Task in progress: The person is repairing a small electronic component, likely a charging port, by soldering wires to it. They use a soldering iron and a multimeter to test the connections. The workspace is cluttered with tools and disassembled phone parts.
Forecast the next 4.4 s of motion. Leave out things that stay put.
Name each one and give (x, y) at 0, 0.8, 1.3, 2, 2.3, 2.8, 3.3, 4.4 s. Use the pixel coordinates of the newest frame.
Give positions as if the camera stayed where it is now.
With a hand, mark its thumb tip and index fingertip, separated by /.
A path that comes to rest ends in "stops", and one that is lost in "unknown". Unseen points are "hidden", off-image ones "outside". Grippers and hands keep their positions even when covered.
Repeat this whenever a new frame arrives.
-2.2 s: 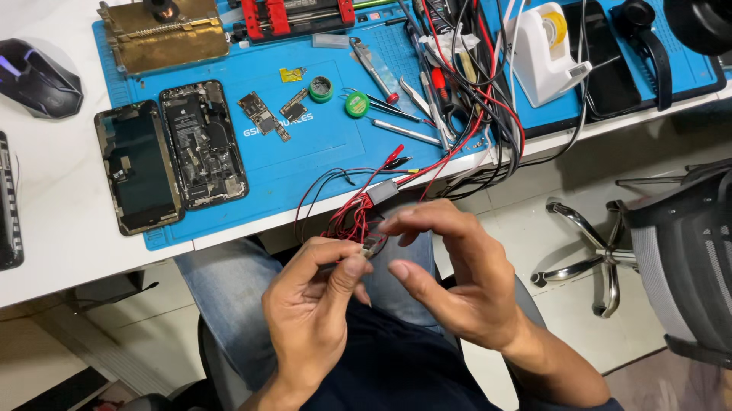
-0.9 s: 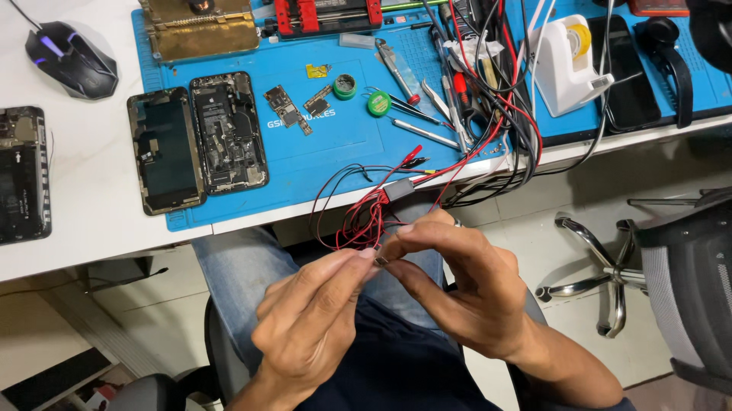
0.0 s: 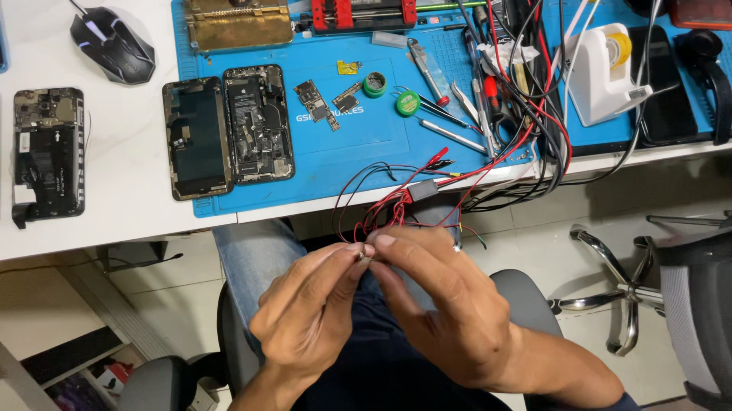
small metal connector on wire end: (365, 251) (369, 261) (372, 257) (369, 248) (365, 242) (365, 244) (373, 224) (397, 242)
left hand: (360, 261)/(355, 249) (362, 271)/(367, 262) (380, 271)/(371, 251) (362, 254)/(364, 248) (355, 250)/(360, 246) (354, 246)/(356, 245) (364, 237)/(360, 222) (385, 255)/(360, 256)
right hand: (376, 269)/(386, 242) (383, 272)/(389, 247) (384, 259)/(390, 235) (383, 259)/(385, 238) (382, 255)/(383, 236) (373, 239)/(378, 220) (393, 227)/(387, 204) (403, 252)/(400, 234)

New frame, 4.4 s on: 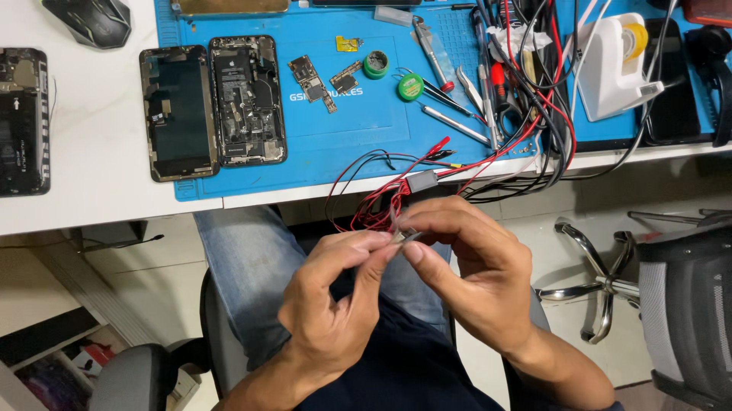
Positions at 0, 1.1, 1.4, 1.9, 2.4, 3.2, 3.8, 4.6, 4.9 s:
small metal connector on wire end: (403, 237) (410, 230) (407, 231) (413, 237) (407, 255) (385, 257) (376, 269) (368, 261) (367, 267)
red and black power cable bundle with grey box: (400, 191) (399, 189) (402, 187) (407, 189) (403, 192) (400, 195) (408, 196) (413, 194) (417, 192)
left hand: (388, 250)/(363, 252) (411, 243)/(418, 245) (415, 252)/(418, 252) (407, 245)/(410, 246) (397, 259)/(402, 252) (383, 263)/(382, 264) (373, 270)/(368, 267) (362, 265)/(357, 261) (361, 266)/(357, 265)
right hand: (409, 248)/(405, 229) (428, 241)/(421, 221) (427, 243)/(415, 218) (435, 262)/(435, 237) (408, 270)/(416, 270) (408, 268)/(410, 268) (396, 267)/(396, 269) (376, 250)/(384, 256) (370, 253)/(375, 267)

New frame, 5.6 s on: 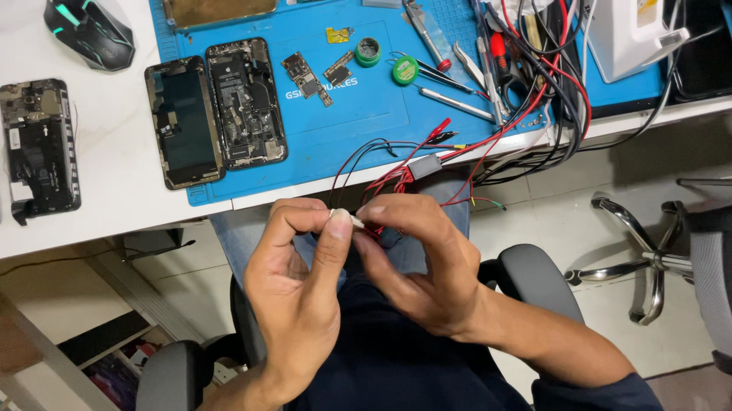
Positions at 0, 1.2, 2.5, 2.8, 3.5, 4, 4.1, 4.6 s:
small metal connector on wire end: (350, 220) (353, 230) (354, 242) (353, 241) (357, 240) (359, 247) (362, 239) (381, 217)
left hand: (337, 220)/(337, 230) (339, 233)/(341, 230) (341, 243)/(338, 245) (341, 242)/(342, 244) (348, 236)/(344, 242) (357, 242)/(352, 247) (347, 243)/(357, 239) (385, 232)/(379, 216)
right hand: (358, 239)/(379, 210) (369, 245)/(372, 241) (380, 268)/(383, 254) (385, 273)/(385, 262) (375, 245)/(364, 201) (374, 255)/(367, 219) (378, 245)/(384, 213) (392, 230)/(418, 202)

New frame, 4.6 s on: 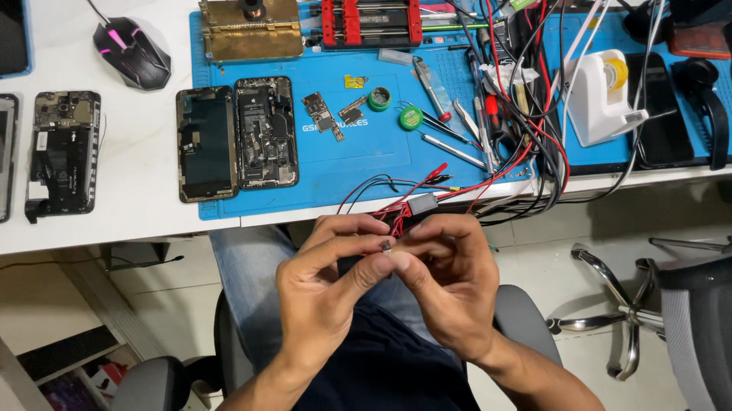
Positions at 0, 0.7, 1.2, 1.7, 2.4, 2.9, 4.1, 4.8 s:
small metal connector on wire end: (387, 247) (404, 254) (391, 257) (391, 253) (363, 269) (326, 315) (355, 265) (374, 261)
red and black power cable bundle with grey box: (405, 210) (405, 212) (401, 217) (398, 221) (408, 237) (403, 258) (401, 230) (400, 226)
left hand: (391, 260)/(386, 246) (387, 269)/(411, 247) (392, 264)/(399, 272) (388, 268)/(392, 277) (361, 299)/(378, 271) (334, 331)/(338, 343) (356, 283)/(370, 291) (378, 285)/(388, 294)
right hand: (395, 260)/(420, 236) (405, 280)/(402, 274) (389, 287)/(387, 277) (386, 296)/(385, 288) (382, 319)/(370, 311) (352, 352)/(343, 335) (372, 325)/(362, 315) (380, 305)/(390, 301)

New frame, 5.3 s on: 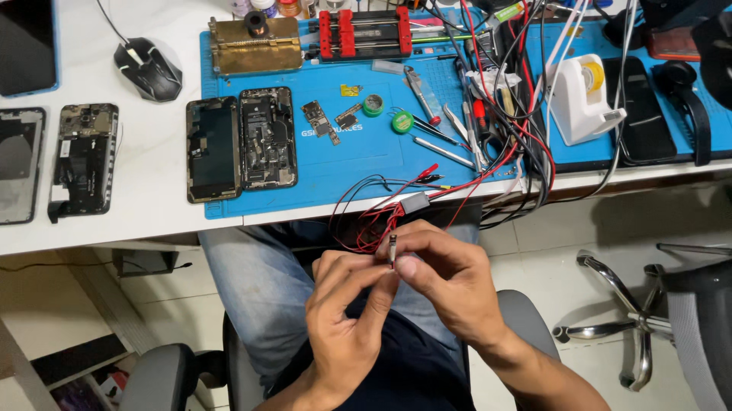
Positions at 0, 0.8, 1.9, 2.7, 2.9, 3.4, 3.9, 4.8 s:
small metal connector on wire end: (392, 248) (380, 231) (334, 235) hidden hidden hidden hidden (378, 169)
red and black power cable bundle with grey box: (395, 212) (389, 199) (399, 215) (457, 261) (416, 227) (422, 225) (417, 235) hidden
red multimeter probe: hidden hidden hidden (579, 247) (627, 286) (647, 285) (642, 308) (507, 168)
black multimeter probe: hidden hidden hidden (580, 240) (587, 246) (613, 266) (651, 297) (513, 178)
left hand: (394, 275)/(395, 274) (356, 224)/(369, 227) (328, 240)/(328, 225) (440, 285)/(451, 284) (408, 245)/(412, 247) (405, 229)/(411, 232) (456, 300)/(462, 302) (367, 174)/(374, 173)
right hand: (399, 263)/(390, 257) (382, 244)/(383, 252) (550, 153)/(551, 148) (658, 207)/(654, 203) (683, 240)/(675, 239) (621, 266)/(600, 279) (662, 270)/(603, 268) (462, 172)/(459, 188)

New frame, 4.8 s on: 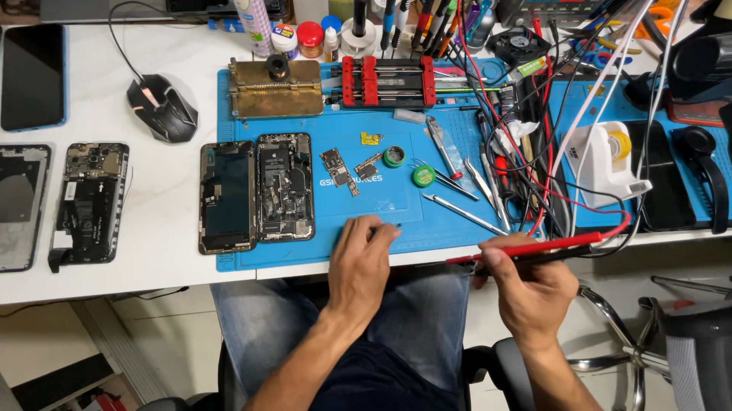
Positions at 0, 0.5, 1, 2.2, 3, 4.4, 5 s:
red multimeter probe: (538, 247) (474, 214) (446, 204) (357, 207) (357, 214) (375, 184) (378, 184)
black multimeter probe: (543, 258) (479, 225) (452, 213) (454, 248) (453, 250) (436, 268) (437, 263)
left hand: (385, 230)/(393, 231) (385, 239)/(385, 219) (400, 238)/(402, 218) (400, 217)/(392, 217) (401, 216)/(393, 218) (405, 207)/(399, 208) (405, 210)/(397, 211)
right hand: (490, 247)/(484, 258) (430, 218)/(435, 215) (407, 216)/(411, 208) (419, 230)/(419, 232) (420, 230)/(418, 232) (411, 240)/(411, 242) (413, 240)/(415, 233)

